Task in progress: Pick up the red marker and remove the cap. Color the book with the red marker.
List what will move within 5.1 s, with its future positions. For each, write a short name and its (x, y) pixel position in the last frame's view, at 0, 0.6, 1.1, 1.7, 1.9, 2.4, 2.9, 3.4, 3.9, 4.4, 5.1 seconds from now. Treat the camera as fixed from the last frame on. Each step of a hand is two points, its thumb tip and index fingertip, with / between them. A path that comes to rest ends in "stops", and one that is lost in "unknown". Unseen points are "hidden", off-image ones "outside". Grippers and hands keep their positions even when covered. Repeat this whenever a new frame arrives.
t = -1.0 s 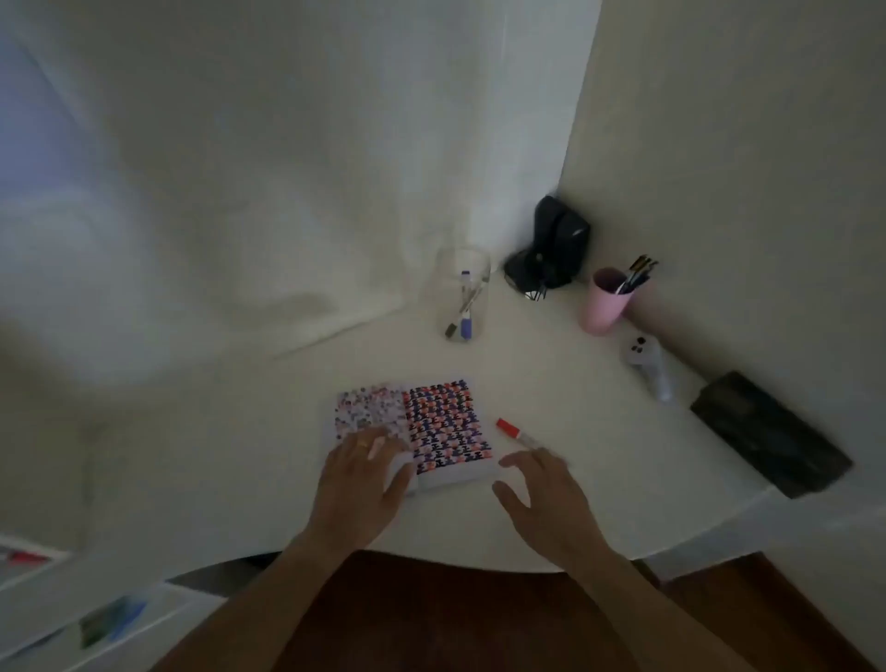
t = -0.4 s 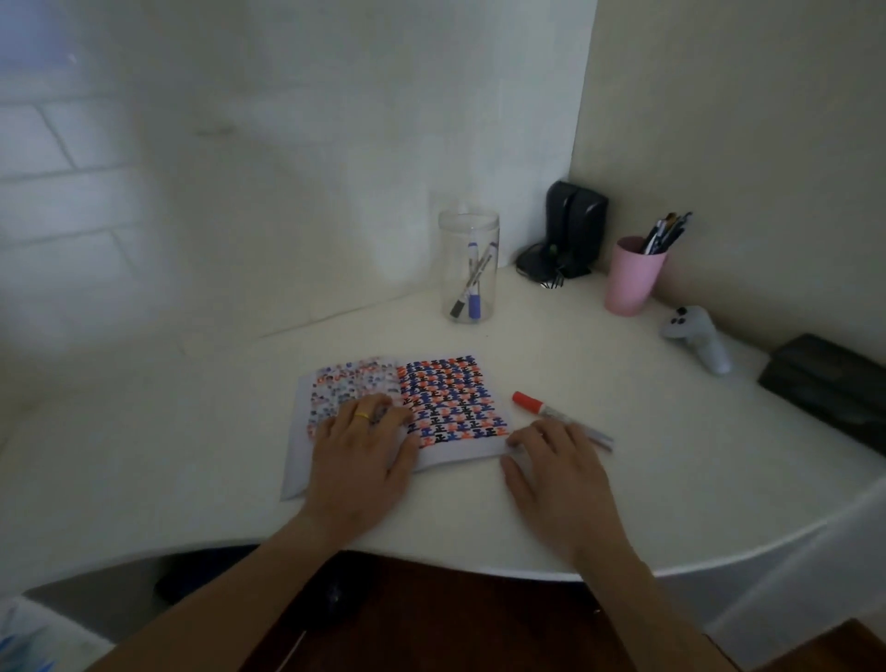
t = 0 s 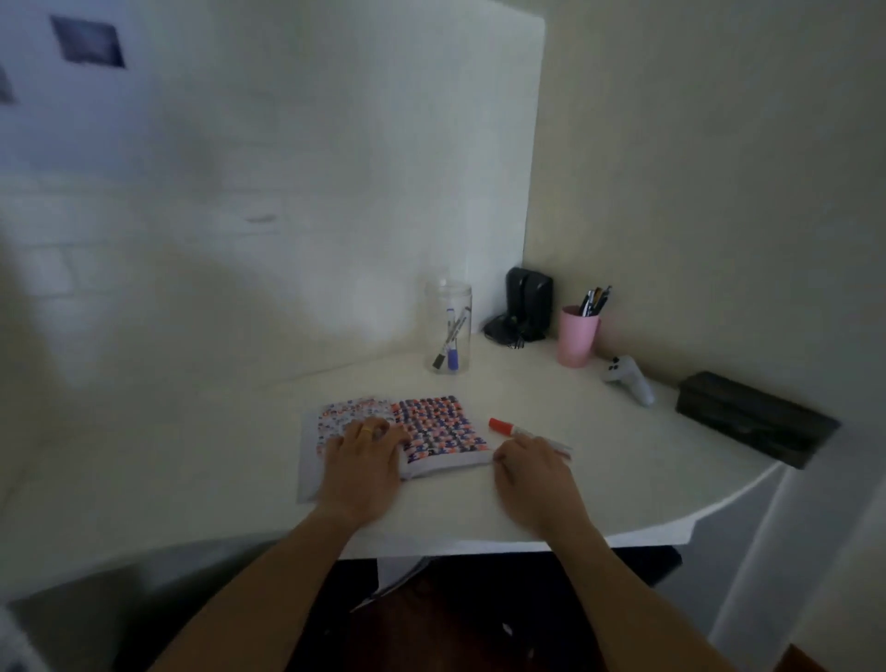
red marker: (529, 438) (510, 426) (429, 398) (446, 382) (444, 385) (495, 367) (475, 380) (463, 438) (464, 438) (464, 441) (459, 444)
red marker cap: (500, 427) (487, 417) (405, 417) (418, 398) (418, 398) (410, 394) (409, 425) stops
left hand: (394, 460)/(400, 450) (394, 436)/(408, 437) (386, 371)/(400, 373) (421, 396)/(416, 393) (419, 390)/(413, 400) (411, 396)/(402, 401) (411, 425)/(418, 419) stops
right hand: (501, 461)/(500, 465) (514, 426)/(510, 417) (428, 388)/(432, 380) (435, 376)/(430, 383) (431, 376)/(426, 393) (477, 357)/(468, 372) (452, 380)/(447, 385) (429, 446)/(427, 444) (431, 445)/(429, 444) (432, 449)/(428, 446) (424, 453)/(424, 449)

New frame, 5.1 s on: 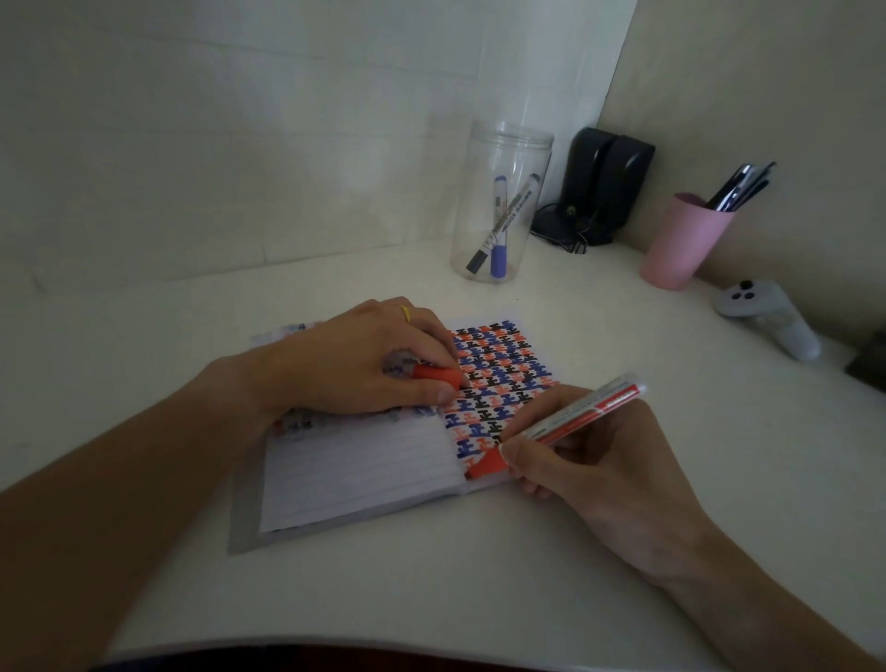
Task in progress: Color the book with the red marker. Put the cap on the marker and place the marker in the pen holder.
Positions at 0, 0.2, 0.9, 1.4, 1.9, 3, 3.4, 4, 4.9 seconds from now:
red marker: (558, 428) (566, 421) (575, 287) (557, 291) (510, 309) (504, 326) (563, 22) (501, 191) (523, 222)
red marker cap: (439, 377) (439, 376) (442, 372) (431, 291) (439, 319) (477, 360) (507, 65) (493, 236) (501, 260)
left hand: (459, 391)/(469, 376) (456, 391)/(466, 376) (462, 380)/(466, 371) (426, 294)/(417, 321) (456, 327)/(444, 314) (474, 306)/(451, 323) (427, 282)/(420, 278) (425, 291)/(419, 285) (471, 370)/(471, 357)
right hand: (502, 449)/(506, 445) (512, 443)/(514, 444) (534, 297)/(544, 302) (548, 296)/(526, 283) (510, 315)/(498, 300) (512, 303)/(547, 257) (581, 17)/outside (511, 118)/(515, 126) (587, 395)/(588, 385)

